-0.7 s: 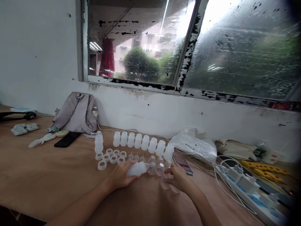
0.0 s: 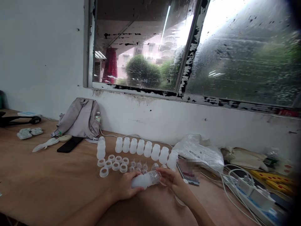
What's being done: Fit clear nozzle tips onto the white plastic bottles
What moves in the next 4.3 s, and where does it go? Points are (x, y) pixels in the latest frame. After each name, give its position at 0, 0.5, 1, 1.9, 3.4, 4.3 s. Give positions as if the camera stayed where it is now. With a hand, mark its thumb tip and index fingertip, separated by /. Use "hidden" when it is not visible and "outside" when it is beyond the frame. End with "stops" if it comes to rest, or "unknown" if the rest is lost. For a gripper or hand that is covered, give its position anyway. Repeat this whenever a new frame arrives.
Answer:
white plastic bottle: (141, 182) (141, 182) (140, 183) (141, 186) (110, 148) (110, 148)
screw ring with clear nozzle tip: (151, 179) (151, 179) (148, 179) (142, 173) hidden (110, 139)
clear dome cap: (155, 177) (154, 178) (151, 177) (143, 170) hidden (110, 137)
white screw ring: (123, 168) (123, 168) (123, 168) (123, 168) (123, 168) (132, 170)
clear nozzle tip: hidden hidden hidden hidden (138, 178) (138, 186)
left hand: (143, 190)/(144, 177) (143, 191)/(144, 177) (142, 190)/(142, 177) (144, 197)/(139, 164) (114, 136)/(111, 131) (136, 173)/(134, 167)
right hand: (160, 178)/(156, 170) (157, 179)/(153, 172) (155, 179)/(151, 171) (151, 177)/(146, 173) (146, 180)/(143, 179) (143, 186)/(139, 188)

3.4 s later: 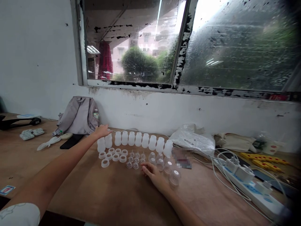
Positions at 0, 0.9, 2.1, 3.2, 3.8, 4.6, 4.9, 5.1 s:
white plastic bottle: (118, 139) (118, 139) (118, 139) (118, 139) (118, 138) (138, 166) stops
white screw ring: (123, 159) (130, 159) (145, 164) (148, 169) (146, 171) (147, 160) (149, 159) (146, 163)
clear nozzle tip: (136, 166) (136, 172) (145, 166) (148, 168) (146, 169) (148, 160) (151, 157) (149, 161)
left hand: (112, 131)/(109, 126) (133, 161)/(132, 157) (142, 156)/(144, 159) (144, 172)/(146, 169) (121, 140)/(119, 133) (142, 169)/(140, 158) (146, 170)/(145, 163) (145, 169)/(142, 163)
right hand: (143, 167)/(140, 166) (140, 172)/(137, 174) (148, 165)/(146, 161) (151, 170)/(148, 165) (150, 172)/(143, 168) (152, 161)/(150, 155) (154, 161)/(152, 155) (152, 163)/(149, 159)

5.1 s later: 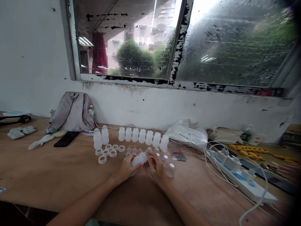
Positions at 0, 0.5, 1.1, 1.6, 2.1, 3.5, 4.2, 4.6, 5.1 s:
white plastic bottle: (137, 161) (136, 165) (136, 166) (135, 167) (134, 166) (134, 170) (135, 163) (135, 163) (137, 164)
white screw ring: (143, 158) (145, 160) (145, 162) (146, 162) (144, 161) (142, 164) (140, 157) (140, 156) (145, 158)
right hand: (149, 158)/(146, 153) (150, 157)/(149, 157) (150, 156)/(154, 164) (149, 156)/(155, 165) (148, 156)/(147, 157) (145, 161)/(143, 155) unknown

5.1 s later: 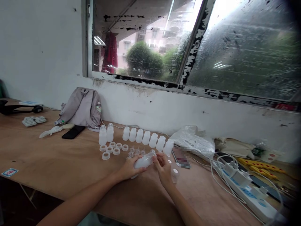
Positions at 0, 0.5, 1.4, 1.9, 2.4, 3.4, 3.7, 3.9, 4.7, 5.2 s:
white plastic bottle: (141, 164) (141, 163) (131, 166) (128, 151) (117, 134) stops
white screw ring: (149, 159) (148, 159) (132, 157) (128, 141) (124, 135) (118, 126) stops
clear nozzle tip: (151, 156) (151, 157) (133, 152) hidden hidden hidden hidden hidden hidden hidden
clear dome cap: (152, 156) (151, 157) (133, 153) (128, 137) (124, 132) (119, 125) stops
white screw ring: (106, 156) (106, 156) (106, 156) (106, 156) (106, 156) (107, 155) (110, 154) (126, 156) (139, 165) (141, 164)
clear nozzle tip: hidden hidden hidden hidden (130, 159) (130, 159) (131, 158) (137, 163) (139, 164) (141, 163)
left hand: (146, 170)/(144, 159) (146, 169)/(145, 161) (134, 175)/(132, 156) (131, 138)/(130, 136) (121, 125)/(119, 124) (110, 155)/(107, 149) (113, 156)/(112, 148) (126, 160)/(128, 153) (140, 172)/(142, 162) (141, 159)/(141, 160)
right hand: (154, 157)/(156, 155) (153, 157)/(153, 158) (145, 161)/(144, 155) (144, 160)/(143, 157) (145, 159)/(143, 157) (137, 161)/(135, 160) (132, 160)/(132, 158) (138, 166)/(137, 162) (147, 161)/(144, 159) (145, 166)/(142, 163)

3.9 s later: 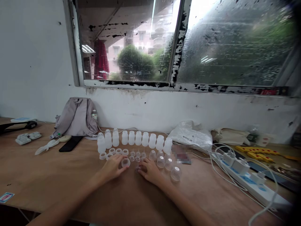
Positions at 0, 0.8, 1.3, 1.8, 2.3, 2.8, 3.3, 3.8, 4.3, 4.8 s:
white plastic bottle: (125, 137) (125, 137) (125, 137) (125, 137) (125, 137) (125, 138) (129, 143) (141, 165) (140, 172) (136, 172)
white screw ring: (126, 163) (140, 169) (142, 168) (146, 166) (147, 167) (147, 169) (146, 159) (147, 156) (148, 162) (145, 163)
clear nozzle tip: (138, 168) (140, 169) (142, 167) (146, 166) (146, 166) (147, 168) (146, 158) (148, 152) (151, 159) (148, 160)
left hand: (127, 166)/(127, 158) (142, 176)/(143, 165) (141, 162)/(141, 164) (141, 172)/(145, 167) (140, 177)/(145, 171) (127, 138)/(126, 134) (133, 143)/(135, 141) (145, 164)/(142, 156) (145, 166)/(144, 163) (142, 162)/(143, 166)
right hand: (139, 170)/(138, 166) (148, 164)/(145, 162) (146, 169)/(143, 166) (149, 166)/(148, 164) (150, 168)/(146, 165) (149, 167)/(144, 166) (147, 164)/(145, 154) (150, 162)/(149, 150) (152, 158)/(149, 153) (150, 159)/(149, 158)

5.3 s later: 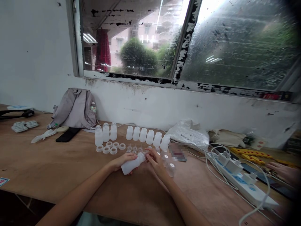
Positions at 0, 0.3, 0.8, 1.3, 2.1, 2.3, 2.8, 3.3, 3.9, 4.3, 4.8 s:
white plastic bottle: (131, 166) (130, 166) (130, 166) (130, 167) (130, 168) (128, 167) (133, 166) (137, 161) stops
clear dome cap: hidden hidden hidden hidden hidden hidden hidden hidden hidden (155, 154) (148, 153)
left hand: (138, 156)/(138, 160) (138, 156)/(137, 161) (138, 157)/(138, 161) (137, 158)/(138, 163) (137, 158)/(139, 165) (135, 155)/(138, 165) (140, 164)/(139, 160) (144, 168)/(142, 156) (145, 166)/(141, 155) (141, 163)/(139, 155) (142, 166)/(141, 157)
right hand: (147, 154)/(145, 150) (148, 153)/(147, 154) (147, 153)/(148, 157) (146, 154)/(148, 161) (145, 154)/(149, 164) (144, 157)/(143, 159) (142, 157)/(142, 158) (144, 156)/(144, 155) (147, 155)/(144, 150) (157, 152)/(156, 150) (152, 150)/(150, 147)

